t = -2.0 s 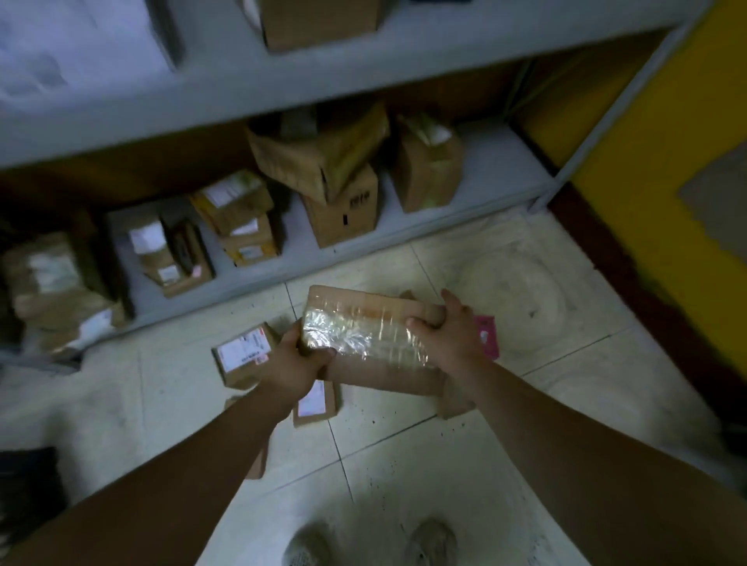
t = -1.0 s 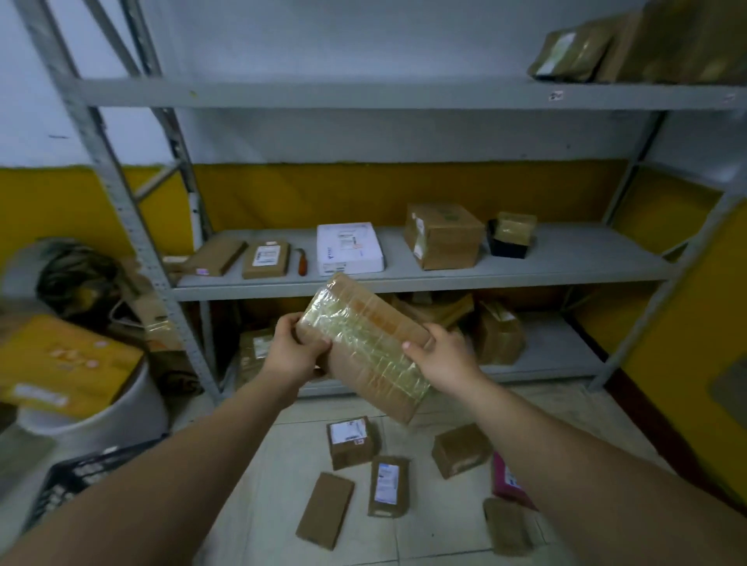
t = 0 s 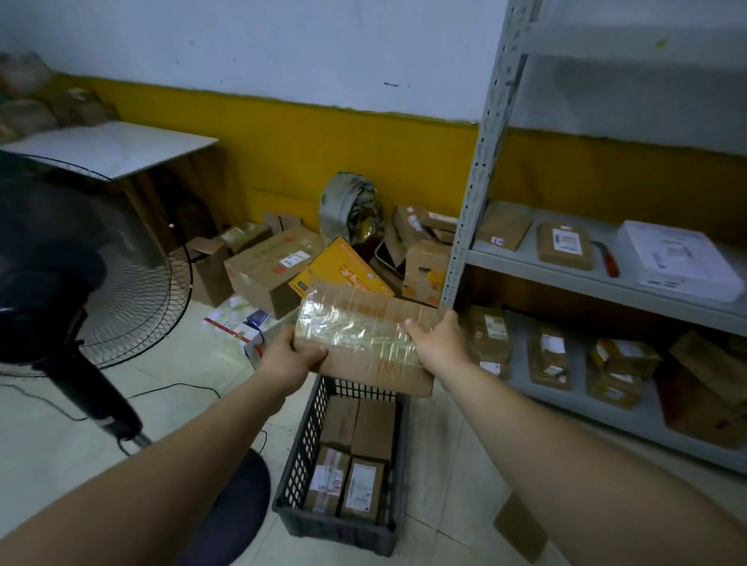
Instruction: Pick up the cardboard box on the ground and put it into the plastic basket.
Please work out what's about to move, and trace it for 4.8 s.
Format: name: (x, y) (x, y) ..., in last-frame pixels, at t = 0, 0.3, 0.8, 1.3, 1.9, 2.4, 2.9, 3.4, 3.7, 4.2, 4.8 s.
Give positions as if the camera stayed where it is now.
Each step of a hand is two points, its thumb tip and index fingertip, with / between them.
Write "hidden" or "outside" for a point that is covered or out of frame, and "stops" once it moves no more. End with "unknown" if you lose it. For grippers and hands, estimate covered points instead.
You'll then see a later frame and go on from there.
cardboard box with shiny yellowish tape: (366, 338) (357, 336) (353, 382) (362, 399) (366, 396) (368, 397) (361, 382) (365, 393) stops
left hand: (323, 348)/(313, 335) (323, 339)/(317, 331) (330, 384)/(326, 372) (343, 396)/(338, 389) (349, 392)/(343, 385) (353, 394)/(345, 386) (349, 382)/(337, 368) (422, 394)/(415, 355) (711, 529)/(661, 430) outside outside
right hand: (410, 318)/(448, 305) (390, 318)/(421, 312) (370, 372)/(395, 366) (377, 387)/(397, 381) (377, 386)/(389, 377) (378, 386)/(392, 377) (382, 369)/(399, 370) (482, 390)/(519, 384) outside unknown

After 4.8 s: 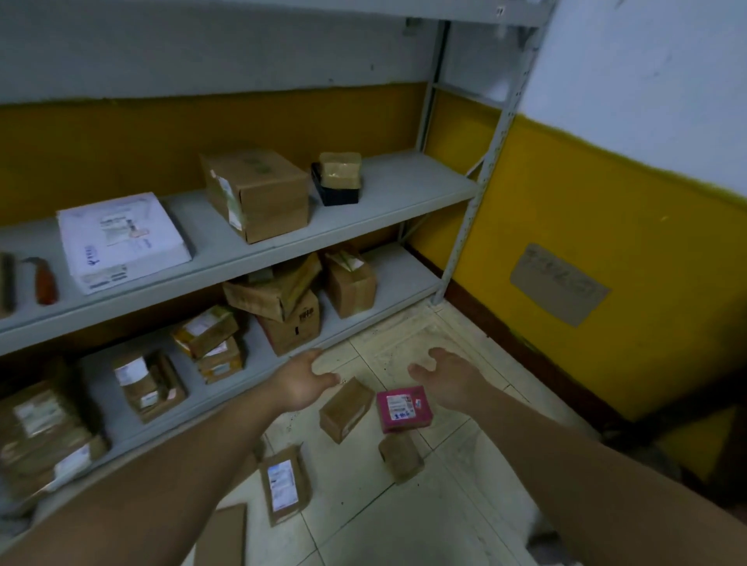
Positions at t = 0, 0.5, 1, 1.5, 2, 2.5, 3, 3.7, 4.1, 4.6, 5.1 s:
cardboard box with white label and small red-edged sticker: (347, 408) (347, 408) (346, 408) (338, 396) (328, 341) (291, 350) outside hidden outside outside outside
left hand: (341, 374)/(320, 345) (336, 354)/(314, 342) (334, 408)/(313, 407) (332, 397)/(324, 395) (310, 337)/(300, 333) (268, 365)/(239, 350) outside unknown
right hand: (408, 361)/(430, 349) (379, 333)/(388, 330) (356, 379)/(363, 377) (349, 376)/(358, 374) (350, 309)/(361, 309) (336, 316)/(365, 273) outside unknown

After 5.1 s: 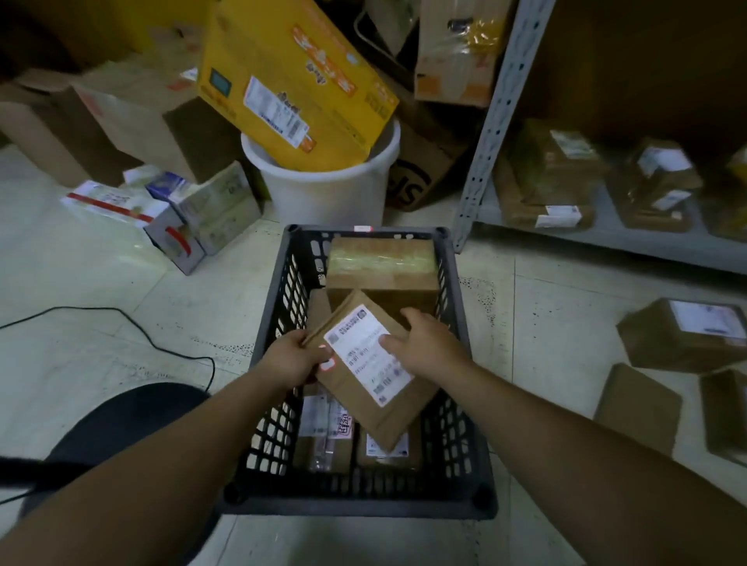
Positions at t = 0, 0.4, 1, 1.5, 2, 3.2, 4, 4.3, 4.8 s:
cardboard box with white label and small red-edged sticker: (373, 366) (373, 358) (397, 372) (408, 358) (410, 349) hidden hidden hidden hidden
left hand: (329, 352)/(326, 344) (360, 363)/(344, 350) (383, 372)/(375, 367) (390, 353)/(386, 347) (378, 332)/(371, 320) unknown
right hand: (381, 333)/(401, 310) (392, 321)/(407, 323) (402, 352)/(424, 317) (410, 347)/(424, 308) (422, 344)/(437, 322) unknown

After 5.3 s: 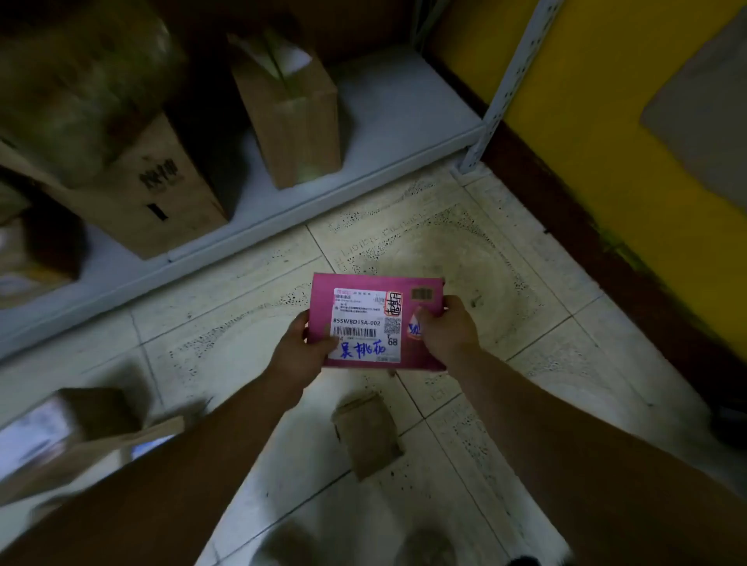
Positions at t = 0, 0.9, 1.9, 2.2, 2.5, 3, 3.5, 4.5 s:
pink box with shipping label: (377, 322) hidden hidden hidden hidden hidden outside outside

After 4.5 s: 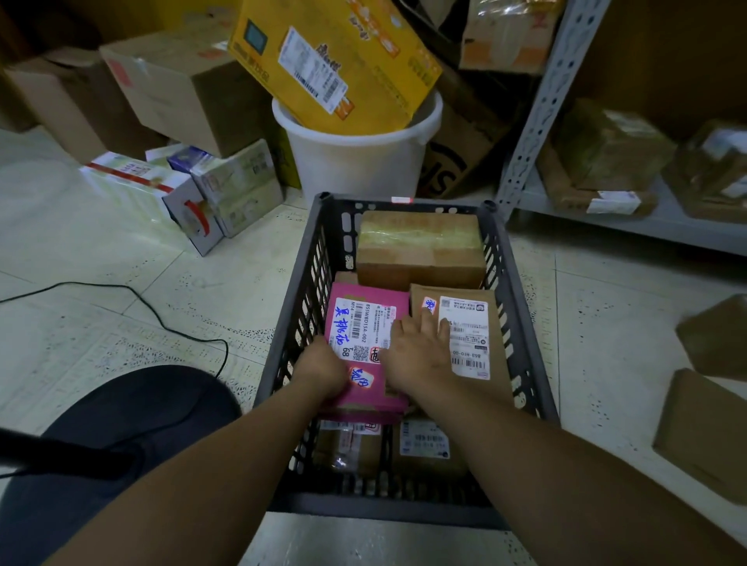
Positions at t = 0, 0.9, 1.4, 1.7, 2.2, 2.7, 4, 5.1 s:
pink box with shipping label: (365, 348) (353, 355) (342, 396) stops
left hand: (336, 361)/(330, 348) (356, 365)/(342, 339) unknown
right hand: (381, 348)/(398, 311) (386, 326)/(403, 296) unknown

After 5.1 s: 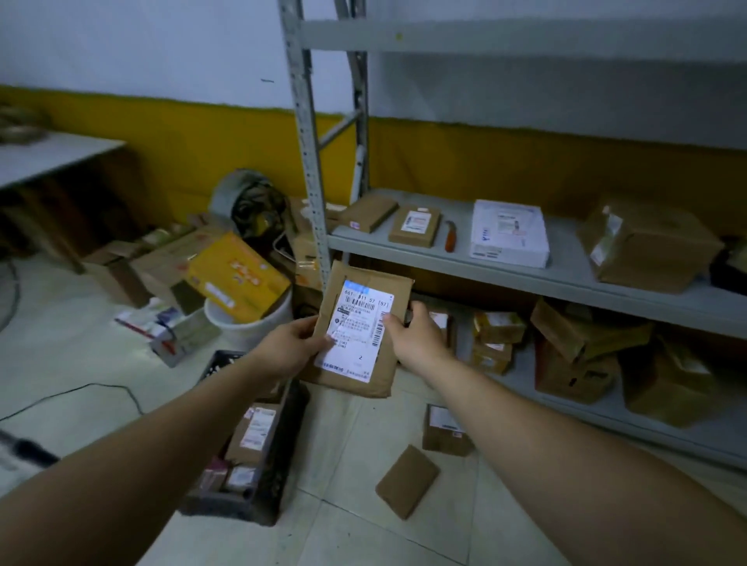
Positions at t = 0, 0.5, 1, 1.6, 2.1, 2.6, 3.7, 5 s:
flat cardboard box with blue-and-white label: (357, 330) (149, 347) (147, 347) (162, 401) (199, 455) (204, 462) (199, 464) (161, 457)
left hand: (334, 337)/(334, 322) (116, 359)/(126, 342) (124, 342)/(139, 329) (150, 385)/(147, 380) (187, 445)/(186, 439) (189, 448)/(190, 449) (184, 459)/(187, 432) (173, 435)/(182, 421)
right hand: (385, 311)/(396, 305) (181, 325)/(204, 323) (172, 315)/(187, 318) (185, 388)/(205, 384) (220, 438)/(237, 434) (226, 447)/(232, 453) (206, 461)/(230, 445) (189, 434)/(208, 429)

